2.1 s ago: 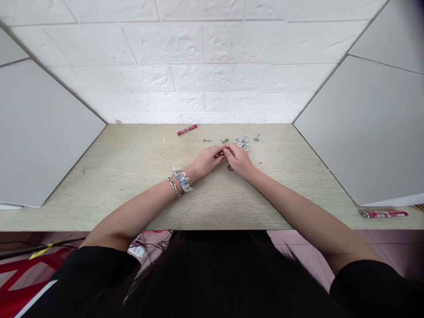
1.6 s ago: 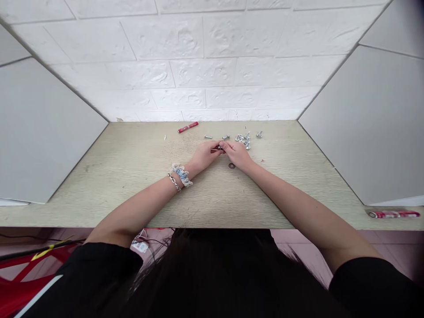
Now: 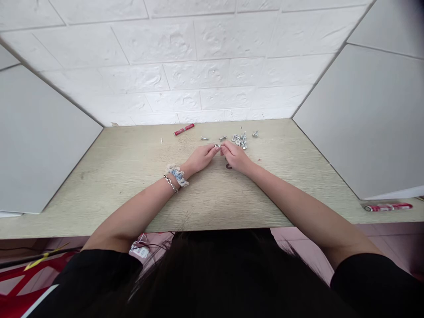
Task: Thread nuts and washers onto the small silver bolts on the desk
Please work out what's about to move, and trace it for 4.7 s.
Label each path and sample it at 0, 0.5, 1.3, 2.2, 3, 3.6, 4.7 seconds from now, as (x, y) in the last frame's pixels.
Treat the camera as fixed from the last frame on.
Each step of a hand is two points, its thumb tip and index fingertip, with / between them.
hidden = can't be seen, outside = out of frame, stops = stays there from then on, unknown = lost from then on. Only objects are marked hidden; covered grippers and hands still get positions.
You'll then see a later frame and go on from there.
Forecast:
right hand: (220, 146)/(223, 154) (219, 150)/(223, 154) (216, 151)/(220, 155) (219, 152)/(216, 148) (219, 151)/(215, 147) (217, 151)/(214, 153) (216, 150)/(216, 151)

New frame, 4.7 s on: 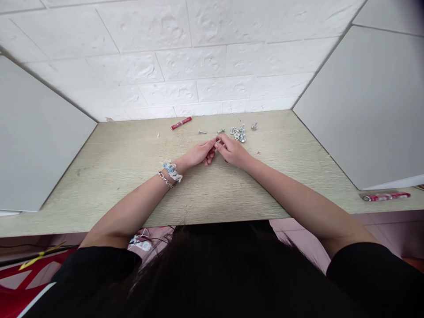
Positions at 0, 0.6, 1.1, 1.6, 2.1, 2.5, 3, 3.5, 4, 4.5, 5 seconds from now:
right hand: (214, 144)/(213, 145) (216, 143)/(219, 149) (215, 145)/(215, 146) (216, 147)/(214, 144) (216, 143)/(215, 148) (216, 146)/(213, 146) (215, 146)/(219, 152) (216, 146)/(215, 147) (216, 144)/(218, 150) (216, 142)/(217, 149) (217, 142)/(215, 147)

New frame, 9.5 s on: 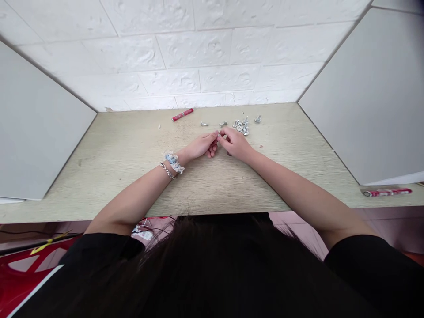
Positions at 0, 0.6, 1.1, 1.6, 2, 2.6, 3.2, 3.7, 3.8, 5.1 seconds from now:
right hand: (217, 137)/(221, 140) (218, 134)/(224, 141) (218, 137)/(216, 131) (218, 136)/(221, 135) (217, 139)/(221, 138) (217, 140)/(219, 140) (218, 136)/(221, 143) (217, 137)/(218, 138) (218, 135)/(220, 142) (217, 137)/(219, 139)

